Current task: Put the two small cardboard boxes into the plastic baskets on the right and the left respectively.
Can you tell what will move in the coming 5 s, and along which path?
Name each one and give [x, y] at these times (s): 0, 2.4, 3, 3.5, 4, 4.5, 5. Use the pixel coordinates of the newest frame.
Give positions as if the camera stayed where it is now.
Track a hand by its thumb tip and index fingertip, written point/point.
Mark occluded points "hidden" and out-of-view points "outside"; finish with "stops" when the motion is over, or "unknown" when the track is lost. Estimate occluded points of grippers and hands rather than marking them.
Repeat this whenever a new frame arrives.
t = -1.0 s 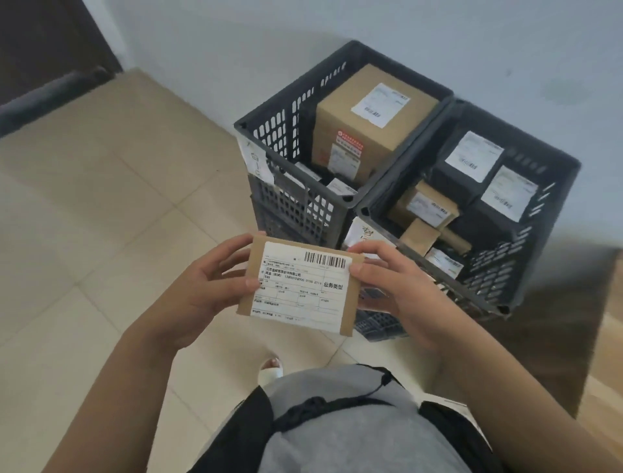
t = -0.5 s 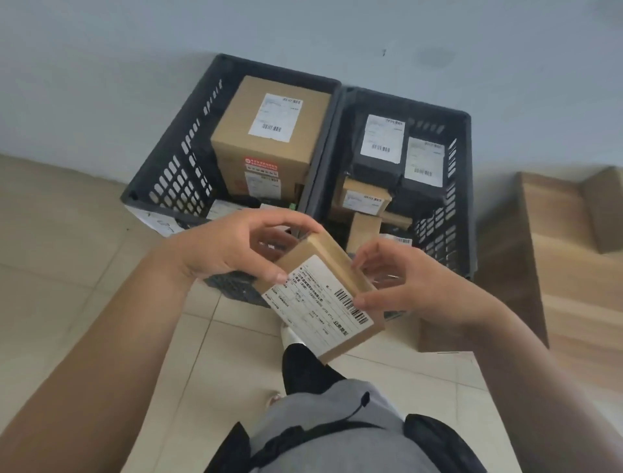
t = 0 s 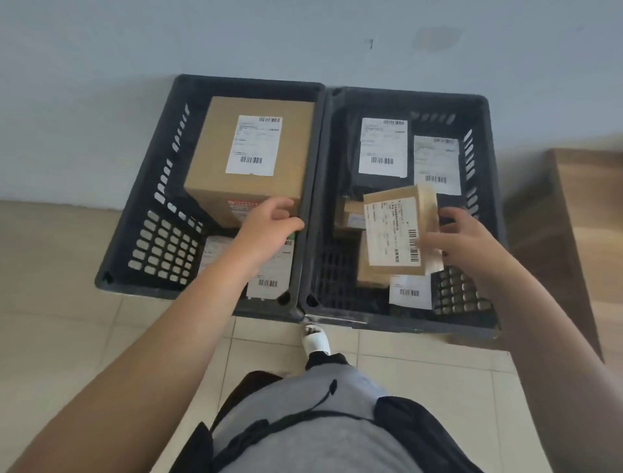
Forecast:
small cardboard box with shipping label: [401, 230] [342, 254] [342, 254] [342, 254] [342, 254] hidden hidden
left hand: [302, 220]/[297, 201] [315, 240]/[295, 211] [292, 228]/[299, 216] [389, 320]/[404, 316] outside outside outside
right hand: [411, 244]/[427, 215] [393, 263]/[401, 278] [398, 237]/[396, 241] [450, 359]/[442, 352] outside outside outside

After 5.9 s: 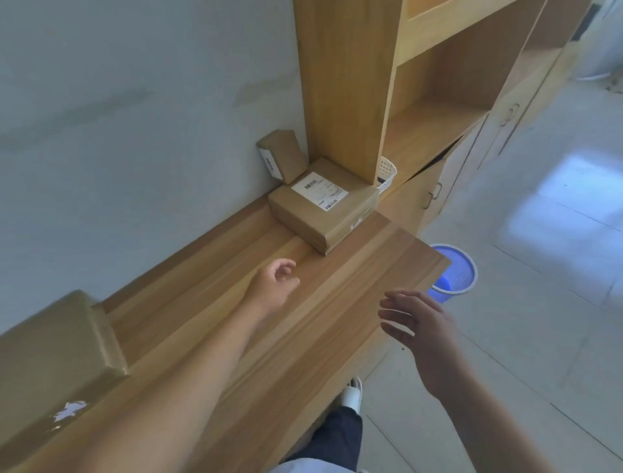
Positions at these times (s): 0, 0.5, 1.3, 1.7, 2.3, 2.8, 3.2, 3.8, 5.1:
small cardboard box with wraparound label: [281, 156] [285, 160] [351, 179] [427, 221] [465, 274] [420, 296] [419, 424] outside outside
left hand: [296, 280]/[297, 268] [286, 158]/[308, 139] [349, 167]/[345, 145] [444, 212]/[416, 203] [535, 294]/[477, 240] [510, 339]/[424, 321] outside unknown
right hand: [396, 300]/[385, 297] [383, 215]/[376, 212] [413, 164]/[404, 145] [489, 196]/[454, 167] [539, 275]/[483, 227] [564, 305]/[492, 266] [574, 458]/[479, 384] outside outside

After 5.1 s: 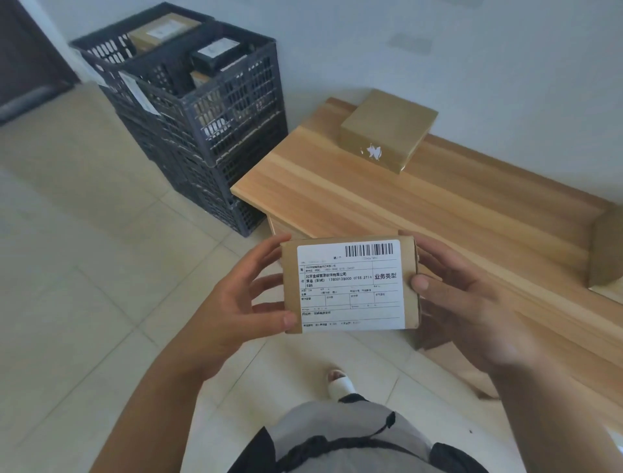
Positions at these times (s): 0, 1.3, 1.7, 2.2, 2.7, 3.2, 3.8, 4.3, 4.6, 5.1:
small cardboard box with wraparound label: [350, 285] [126, 122] [120, 91] [119, 37] [101, 21] [86, 24] [186, 70] [174, 103] [172, 106] [169, 98]
left hand: [297, 324]/[290, 239] [93, 142]/[89, 113] [93, 107]/[93, 87] [92, 38]/[96, 30] [81, 24]/[93, 13] [70, 23]/[93, 9] [145, 44]/[151, 28] [147, 62]/[158, 50] [147, 61]/[158, 50] [156, 78]/[172, 75]
right hand: [415, 282]/[400, 237] [156, 104]/[159, 94] [141, 78]/[144, 71] [141, 31]/[143, 28] [119, 18]/[121, 8] [91, 20]/[109, 14] [178, 69]/[200, 63] [170, 101]/[189, 99] [168, 111]/[185, 101] [174, 112]/[191, 113]

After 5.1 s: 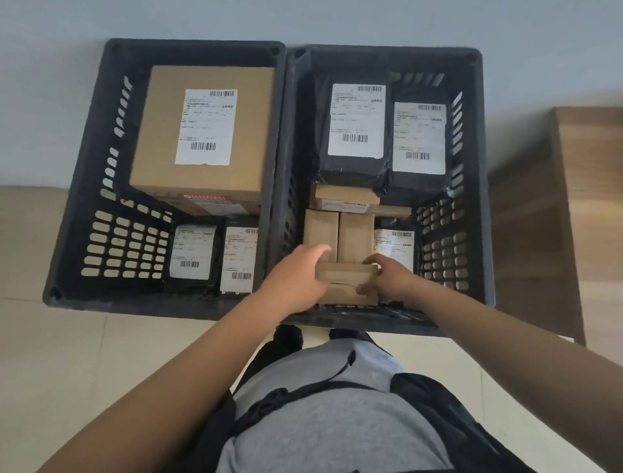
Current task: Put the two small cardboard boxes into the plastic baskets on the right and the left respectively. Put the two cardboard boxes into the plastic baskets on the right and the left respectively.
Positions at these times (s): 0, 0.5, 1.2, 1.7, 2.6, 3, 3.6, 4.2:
left hand: [327, 279]/[329, 241] [318, 278]/[321, 240] [324, 272]/[333, 254] [336, 297]/[372, 285] [337, 298]/[359, 281] [349, 282]/[363, 260] [367, 361]/[393, 356] outside
right hand: [357, 293]/[361, 266] [355, 295]/[365, 243] [371, 293]/[390, 240] [384, 295]/[372, 249] [382, 272]/[391, 258] [372, 258]/[381, 258] [436, 336]/[431, 328] outside

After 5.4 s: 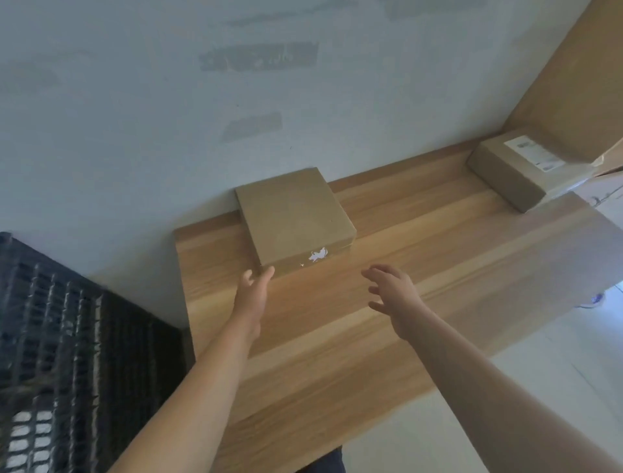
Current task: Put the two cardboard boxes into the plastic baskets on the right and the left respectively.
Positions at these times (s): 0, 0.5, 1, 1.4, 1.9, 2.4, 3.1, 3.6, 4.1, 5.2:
large flat square cardboard box: [295, 218] [294, 217] [343, 228] [408, 280] [420, 291] [410, 293] [445, 199] [504, 196] [543, 223] outside
left hand: [269, 265]/[248, 269] [273, 260]/[262, 255] [305, 259]/[276, 242] [371, 295]/[351, 272] [454, 308]/[424, 231] [450, 302]/[416, 236] [532, 289]/[448, 264] [602, 302]/[439, 263] [619, 334]/[558, 262] outside
right hand: [363, 270]/[368, 267] [339, 226]/[344, 229] [406, 204]/[398, 191] [471, 240]/[462, 232] [495, 257]/[477, 242] [529, 245]/[507, 241] [594, 230]/[544, 189] outside/[591, 183] outside/[622, 191] outside

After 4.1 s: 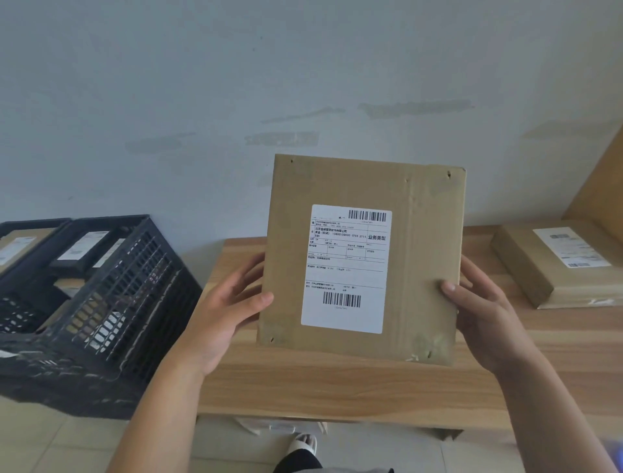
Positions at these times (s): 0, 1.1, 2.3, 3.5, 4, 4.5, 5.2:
large flat square cardboard box: [362, 258] outside outside outside outside [26, 298] [19, 241]
left hand: [274, 294]/[270, 250] outside outside outside outside outside/[3, 287] outside
right hand: [439, 288]/[433, 249] [146, 432]/[132, 400] outside outside [34, 276]/[36, 272] [60, 287]/[71, 291] [22, 249]/[39, 232]

